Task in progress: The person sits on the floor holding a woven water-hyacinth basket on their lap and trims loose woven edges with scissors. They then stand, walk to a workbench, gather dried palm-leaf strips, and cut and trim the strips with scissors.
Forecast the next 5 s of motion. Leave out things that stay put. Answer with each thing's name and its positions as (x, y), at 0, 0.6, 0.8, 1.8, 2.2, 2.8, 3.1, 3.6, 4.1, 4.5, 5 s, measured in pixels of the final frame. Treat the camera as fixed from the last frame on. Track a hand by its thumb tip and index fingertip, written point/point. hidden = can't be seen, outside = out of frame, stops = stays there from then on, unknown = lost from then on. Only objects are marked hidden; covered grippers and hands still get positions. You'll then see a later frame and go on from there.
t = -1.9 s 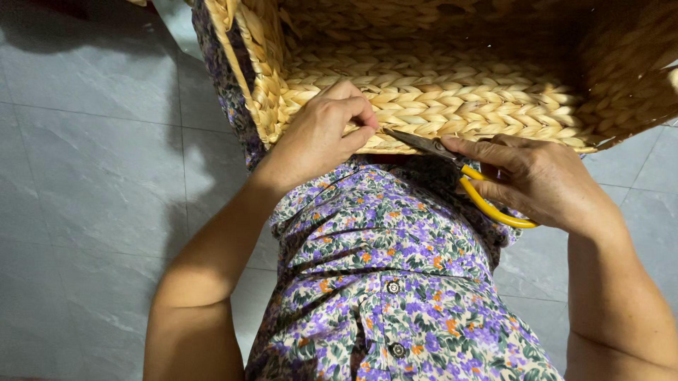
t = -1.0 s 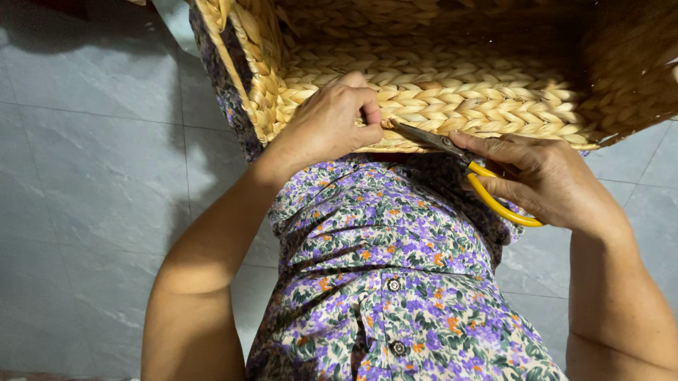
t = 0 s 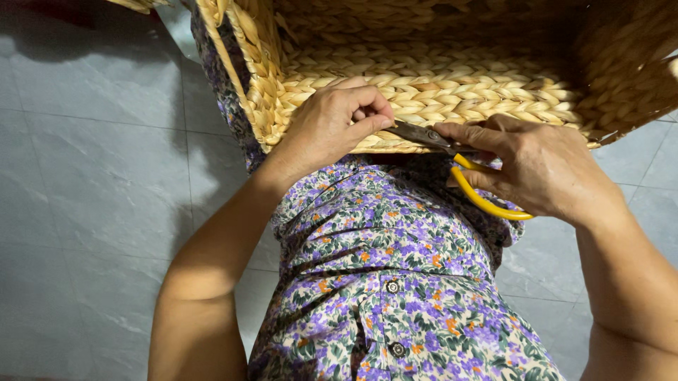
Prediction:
woven water-hyacinth basket: (441, 58) (441, 55) (441, 55) (444, 47) (442, 48) (442, 48) (440, 49) (440, 47) (448, 46) stops
yellow-handled scissors: (456, 156) (496, 165) (527, 157) (527, 163) (518, 175) (456, 128) (458, 123) (446, 118) (444, 121) (544, 132) (512, 131)
left hand: (389, 122)/(383, 117) (373, 94)/(371, 90) (373, 158)/(386, 161) (343, 84)/(361, 64) (358, 80)/(363, 79) (374, 83)/(371, 80) (368, 76)/(362, 81) (367, 82)/(365, 81) (381, 79)/(385, 63) (338, 67)/(348, 68) (362, 89)/(361, 87)
right hand: (467, 177)/(443, 125) (497, 174)/(489, 132) (518, 169)/(528, 126) (514, 179)/(528, 131) (513, 189)/(510, 134) (461, 141)/(448, 101) (463, 135)/(455, 94) (453, 129)/(441, 95) (451, 138)/(446, 100) (548, 152)/(548, 97) (517, 155)/(507, 93)

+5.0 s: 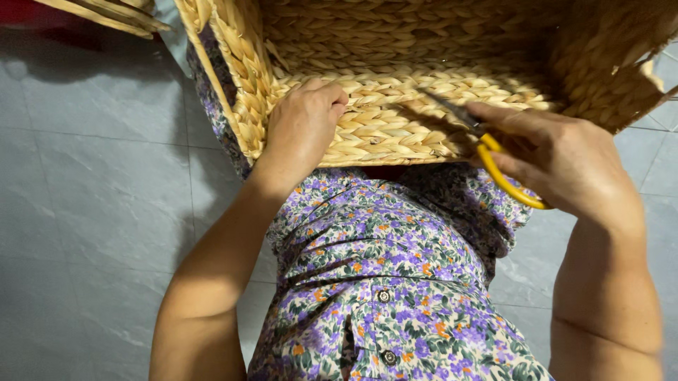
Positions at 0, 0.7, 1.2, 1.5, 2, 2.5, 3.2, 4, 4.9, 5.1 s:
woven water-hyacinth basket: (417, 66) (473, 58) (468, 52) (470, 46) (481, 28) (479, 15) (437, 25) (418, 20) (438, 3) outside
yellow-handled scissors: (483, 140) (604, 168) (581, 161) (578, 159) (581, 156) (591, 155) (556, 179) (561, 89) (533, 83) (530, 98)
left hand: (343, 106)/(342, 104) (391, 123)/(387, 82) (411, 170)/(419, 107) (406, 167)/(416, 104) (457, 164)/(471, 100) (490, 155)/(492, 95) (491, 63)/(505, 56) (493, 45)/(503, 40) (521, 14)/(529, 7) unknown
right hand: (490, 162)/(476, 105) (579, 180)/(635, 153) (568, 174)/(606, 145) (566, 179)/(599, 140) (573, 179)/(602, 136) (585, 176)/(607, 134) (535, 185)/(573, 153) (563, 103)/(583, 82) (538, 93)/(561, 99) (527, 111)/(549, 70)

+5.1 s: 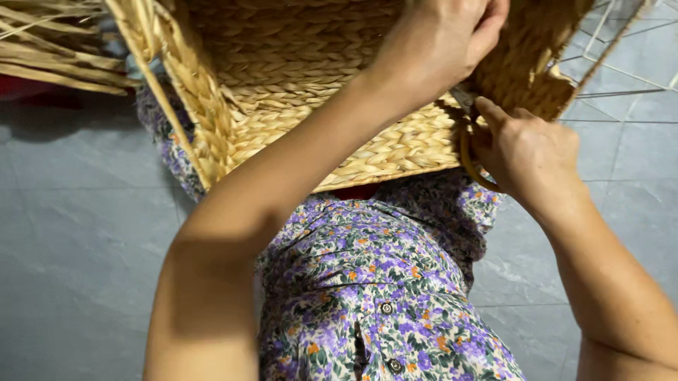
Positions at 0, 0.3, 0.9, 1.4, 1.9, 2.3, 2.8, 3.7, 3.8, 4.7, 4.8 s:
woven water-hyacinth basket: (350, 69) (350, 69) (353, 55) (360, 47) outside (302, 50) (341, 79) (345, 84) (346, 82) (359, 39) (361, 41)
yellow-handled scissors: (469, 122) (480, 112) (480, 110) (639, 98) (596, 18) outside (568, 7) (552, 35) (553, 34) (571, 33) (572, 31)
right hand: (468, 133)/(481, 96) (480, 131)/(493, 92) (478, 129)/(494, 92) (629, 97)/(646, 77) outside outside (573, 16)/outside (560, 44)/(557, 14) (559, 46)/(555, 16) (579, 41)/(576, 9) (582, 43)/(577, 10)

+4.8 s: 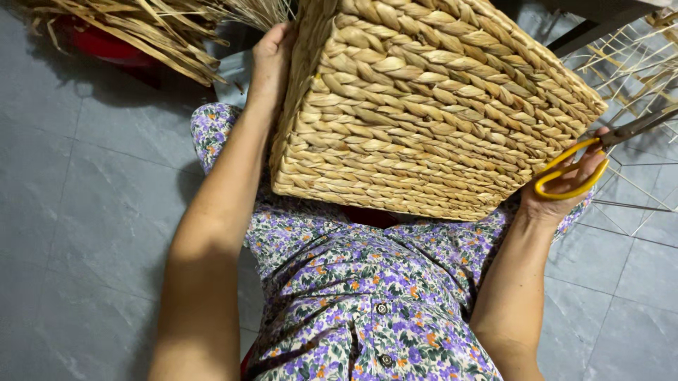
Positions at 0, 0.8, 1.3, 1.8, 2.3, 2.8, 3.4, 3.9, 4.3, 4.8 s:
woven water-hyacinth basket: (418, 106) (440, 111) (398, 116) (394, 115) (398, 112) (399, 107) (399, 106) (398, 107) (397, 105) (392, 110)
yellow-handled scissors: (593, 148) (576, 156) (533, 157) (529, 155) (514, 172) (431, 151) (431, 145) (423, 159) (443, 174) (479, 190)
left hand: (297, 26)/(307, 18) (285, 24)/(298, 28) (250, 37)/(279, 50) (243, 54)/(241, 47) (359, 133)/(357, 126) (363, 118)/(359, 117) (370, 113)/(368, 115) (355, 100)/(349, 104) (348, 153)/(351, 146) (274, 158)/(279, 146)
right hand: (600, 159)/(600, 133) (587, 152)/(575, 122) (527, 155)/(539, 140) (520, 157)/(537, 139) (504, 169)/(532, 143) (435, 171)/(427, 140) (433, 159)/(422, 132) (427, 172)/(418, 146) (445, 190)/(439, 162) (476, 196)/(493, 168)

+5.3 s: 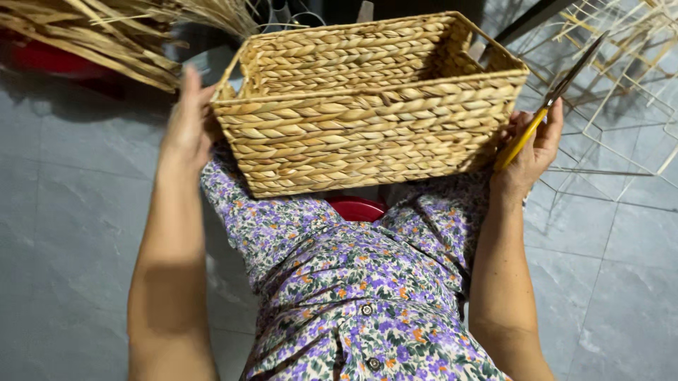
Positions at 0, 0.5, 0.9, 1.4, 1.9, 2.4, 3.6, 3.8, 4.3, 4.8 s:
woven water-hyacinth basket: (369, 106) (386, 114) (391, 127) (328, 128) outside outside (112, 161) stops
yellow-handled scissors: (542, 111) (557, 153) (552, 156) (515, 131) (518, 117) (528, 114) (490, 98) (476, 85) (452, 88) (451, 130)
left hand: (188, 72)/(227, 84) (258, 154)/(262, 115) (247, 194)/(251, 159) (186, 232)/(181, 191) outside outside (197, 135)/(203, 123) (258, 134)/(264, 124) (277, 137)/(280, 127) (335, 133)/(340, 128)
right hand: (529, 120)/(557, 100) (554, 156)/(556, 141) (555, 157)/(545, 140) (521, 144)/(510, 122) (530, 117)/(520, 112) (539, 113)/(523, 113) (479, 98)/(491, 76) (467, 84)/(483, 61) (439, 91)/(456, 72) (440, 123)/(456, 112)

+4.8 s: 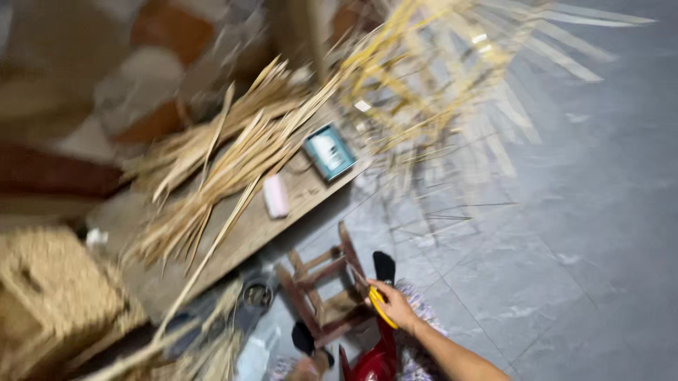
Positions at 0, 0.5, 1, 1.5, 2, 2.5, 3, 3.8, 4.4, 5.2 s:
yellow-handled scissors: (372, 292) (507, 310) (621, 328) outside outside outside outside outside outside outside
left hand: (322, 348)/(322, 338) (346, 292)/(349, 277) (482, 203)/(480, 195) (540, 227)/(533, 222) outside outside outside outside outside outside
right hand: (364, 297)/(365, 277) (491, 312)/(511, 293) (607, 327)/(630, 312) outside outside outside outside outside outside outside

